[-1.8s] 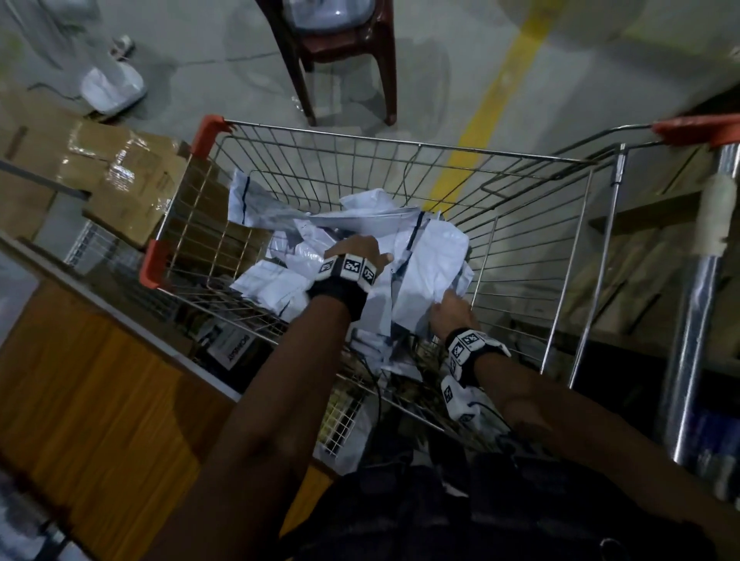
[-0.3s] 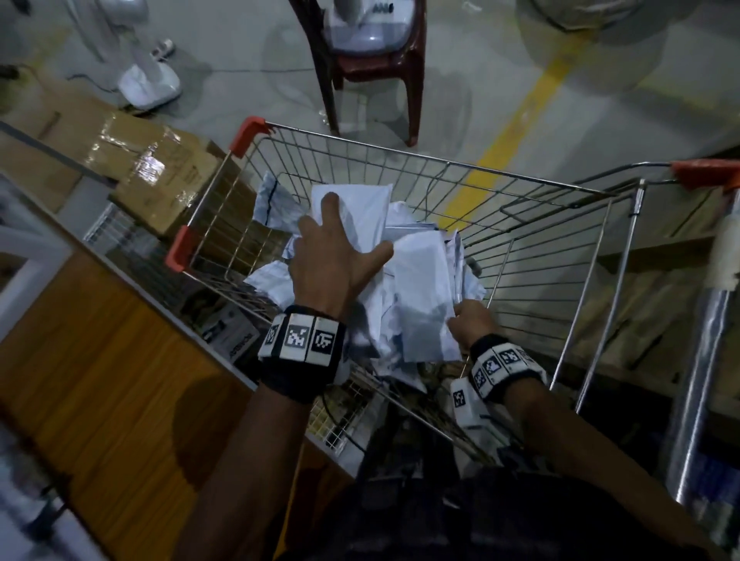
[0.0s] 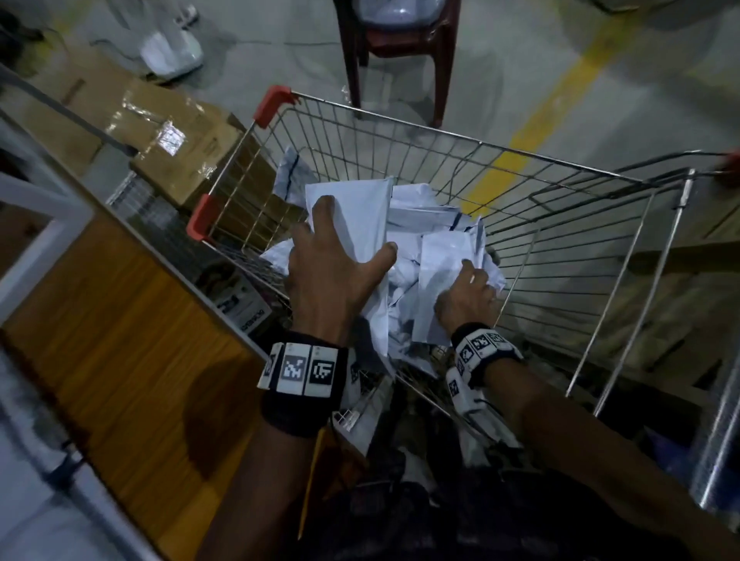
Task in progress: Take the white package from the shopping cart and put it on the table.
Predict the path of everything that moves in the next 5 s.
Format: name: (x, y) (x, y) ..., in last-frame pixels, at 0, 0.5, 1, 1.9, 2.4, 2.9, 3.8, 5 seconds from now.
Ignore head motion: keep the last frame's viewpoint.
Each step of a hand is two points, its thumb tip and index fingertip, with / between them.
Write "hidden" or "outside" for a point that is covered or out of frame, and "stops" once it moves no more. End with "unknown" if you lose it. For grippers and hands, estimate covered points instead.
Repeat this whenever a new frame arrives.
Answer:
long white package: (353, 260) (355, 289) (320, 315) outside outside outside outside outside
flat white package: (445, 285) (446, 273) (454, 279) outside outside outside outside outside
left hand: (393, 244)/(334, 200) (391, 271)/(327, 222) (347, 308)/(272, 249) outside outside outside outside outside
right hand: (444, 297)/(467, 265) (418, 307)/(442, 267) (428, 290)/(448, 232) outside outside outside outside outside

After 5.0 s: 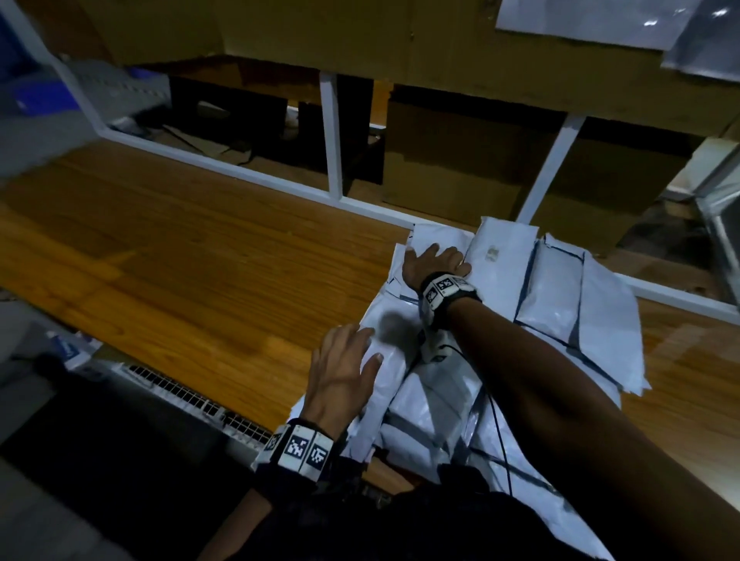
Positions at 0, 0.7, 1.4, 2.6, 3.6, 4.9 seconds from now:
left hand: (378, 355)/(373, 336) (416, 389)/(419, 372) outside outside outside outside
right hand: (410, 249)/(439, 246) (517, 383)/(527, 363) outside outside outside outside

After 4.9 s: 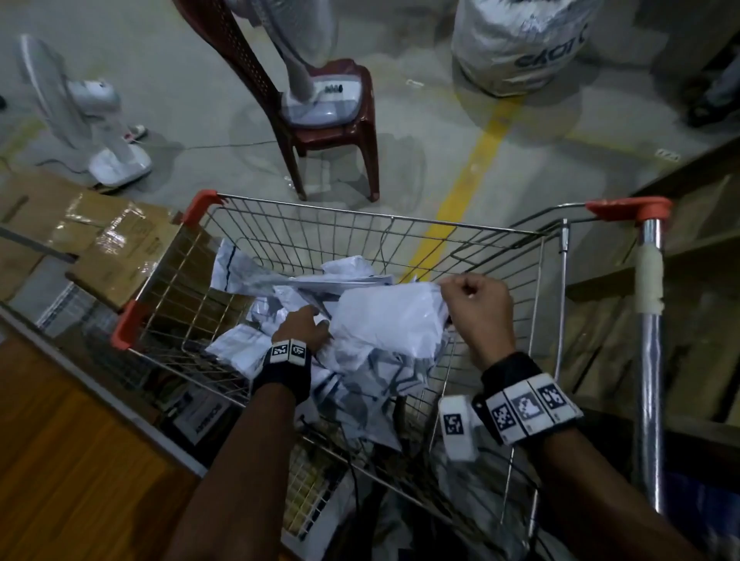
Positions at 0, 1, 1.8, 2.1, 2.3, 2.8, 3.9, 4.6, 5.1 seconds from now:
glossy white package: (391, 318) (392, 307) (378, 326) (392, 317) (414, 331) stops
left hand: (324, 320)/(317, 311) (327, 319)/(321, 320) (332, 325)/(326, 320) (331, 322)/(327, 303) (331, 324)/(328, 315) (321, 334)/(318, 329) (356, 353)/(326, 322) (304, 318)/(304, 308) (358, 345)/(344, 337)
right hand: (444, 284)/(437, 293) (457, 339)/(457, 317) (400, 370)/(415, 321) (392, 356)/(428, 299) (398, 360)/(438, 312) (400, 365)/(422, 322) (401, 368)/(420, 326) stops

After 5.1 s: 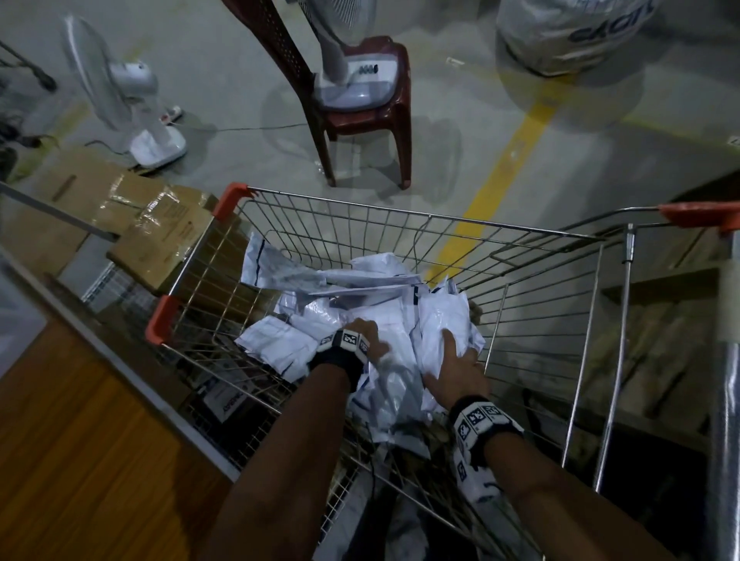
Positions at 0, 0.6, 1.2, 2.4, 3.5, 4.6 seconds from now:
glossy white package: (443, 335) (446, 334) (447, 330) outside outside outside
wrinkled white package: (390, 359) (387, 351) (369, 322) outside outside outside
left hand: (384, 344)/(370, 334) (391, 360)/(376, 344) (364, 310)/(356, 288) outside outside outside
right hand: (424, 373)/(447, 330) (437, 377)/(450, 330) (440, 357)/(452, 318) outside outside outside

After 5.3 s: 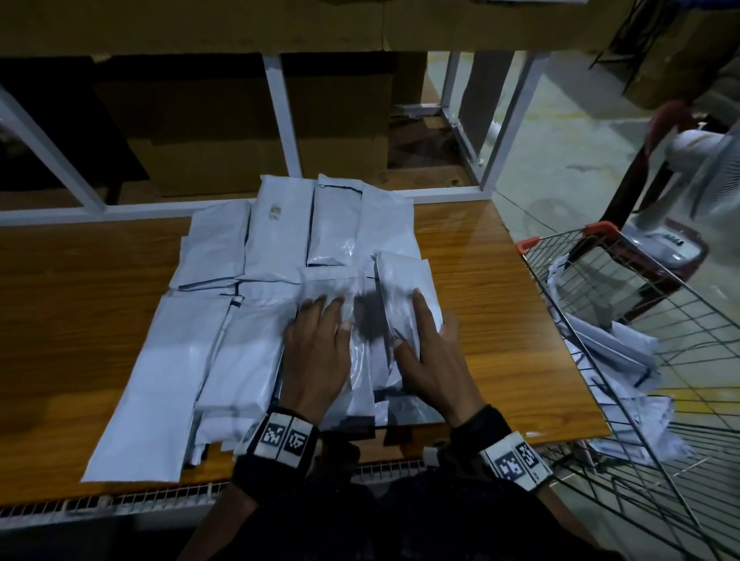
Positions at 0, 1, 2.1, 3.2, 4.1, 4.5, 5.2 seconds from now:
glossy white package: (408, 320) (397, 334) (404, 338) (404, 338) hidden hidden hidden
left hand: (343, 321)/(344, 300) (342, 349)/(346, 326) (365, 368)/(365, 348) (689, 394)/(686, 384) (681, 338)/(667, 340) (652, 341)/(644, 340) (591, 359)/(609, 345)
right hand: (396, 337)/(418, 288) (383, 326)/(390, 290) (457, 402)/(473, 366) outside (671, 409)/(685, 407) (631, 406)/(641, 402) (610, 406)/(629, 394)

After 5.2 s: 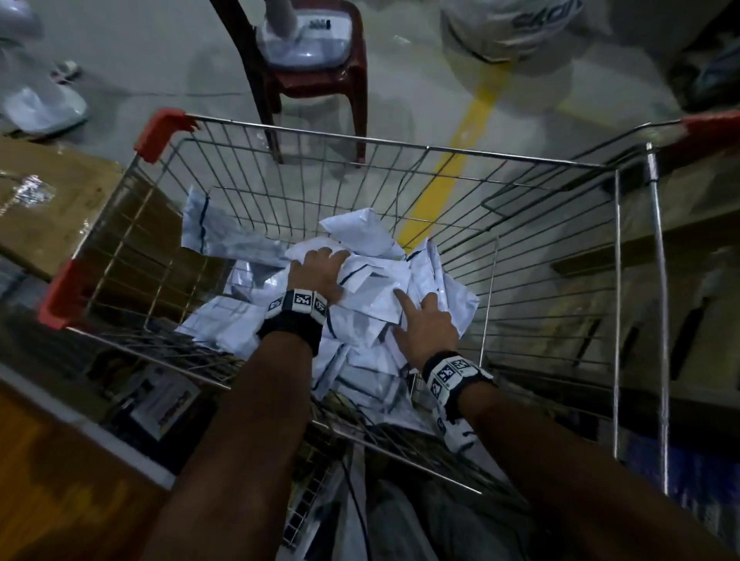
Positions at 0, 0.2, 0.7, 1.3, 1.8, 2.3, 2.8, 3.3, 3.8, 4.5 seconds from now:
thin white package: (376, 287) (375, 279) (414, 240) (431, 300) (434, 306) (430, 303) (431, 302) (436, 295) (467, 262) hidden
crumpled white package: hidden hidden hidden (359, 240) (369, 245) (374, 298) (380, 298) (372, 296) (371, 226) hidden
left hand: (342, 289)/(344, 252) (339, 265)/(340, 255) (329, 247)/(333, 241) (330, 237)/(329, 233) (349, 190)/(346, 197) (363, 244)/(334, 224) (396, 330)/(357, 296) (380, 307)/(349, 266) (396, 244)/(345, 176) unknown
right hand: (395, 325)/(400, 290) (393, 303)/(390, 282) (484, 234)/(484, 250) (408, 366)/(422, 364) (425, 314)/(441, 285) (417, 326)/(431, 303) (414, 333)/(434, 314) (424, 322)/(441, 293) (477, 273)/(482, 231) unknown

